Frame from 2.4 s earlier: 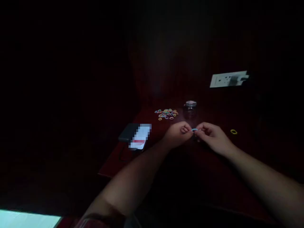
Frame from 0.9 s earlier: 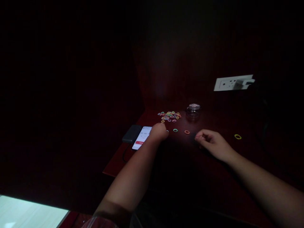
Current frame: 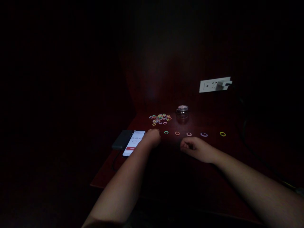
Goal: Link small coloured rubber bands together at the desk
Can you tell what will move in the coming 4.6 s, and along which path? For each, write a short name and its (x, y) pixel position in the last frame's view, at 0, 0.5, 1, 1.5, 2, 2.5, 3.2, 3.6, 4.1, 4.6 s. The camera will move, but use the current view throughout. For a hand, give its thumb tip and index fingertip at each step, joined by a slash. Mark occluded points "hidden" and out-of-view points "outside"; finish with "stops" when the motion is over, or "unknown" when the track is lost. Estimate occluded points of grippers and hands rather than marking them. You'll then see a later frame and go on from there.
small yellow rubber band: (154, 124) (154, 124) hidden hidden hidden hidden (169, 131) (170, 130) (182, 134) (189, 133)
left hand: (159, 136)/(160, 135) (158, 139)/(159, 133) (158, 127)/(156, 124) (156, 126)/(154, 125) (161, 131)/(164, 127) (167, 136)/(170, 132) (167, 137)/(168, 136) (169, 136)/(172, 132) (178, 134)/(182, 128) (187, 135)/(186, 128)
right hand: (181, 150)/(183, 152) (180, 150)/(182, 152) (179, 150)/(180, 151) (190, 136)/(188, 137) (189, 142)/(199, 131) (186, 141)/(194, 128) (176, 147)/(177, 132) (176, 148)/(176, 132) (190, 134)/(185, 127) (188, 134)/(187, 134)

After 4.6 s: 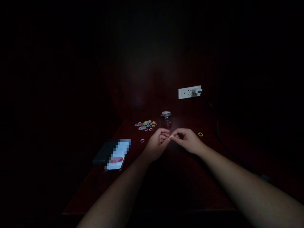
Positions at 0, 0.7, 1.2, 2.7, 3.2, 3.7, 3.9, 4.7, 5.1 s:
left hand: (170, 140)/(169, 133) (170, 141)/(169, 141) (169, 140)/(166, 139) (171, 141)/(168, 139) stops

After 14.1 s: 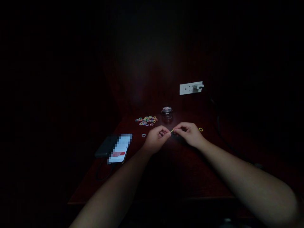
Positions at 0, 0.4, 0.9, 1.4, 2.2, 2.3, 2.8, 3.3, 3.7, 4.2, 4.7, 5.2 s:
right hand: (174, 130)/(174, 132) (173, 132)/(173, 133) (173, 133)/(172, 134) (173, 133)/(171, 134) (172, 134)/(172, 135) (172, 135)/(172, 136) (172, 139)/(173, 138) (172, 137)/(173, 137) (172, 139)/(174, 139) (173, 138)/(172, 137) (172, 137)/(173, 137) (173, 135)/(175, 137)

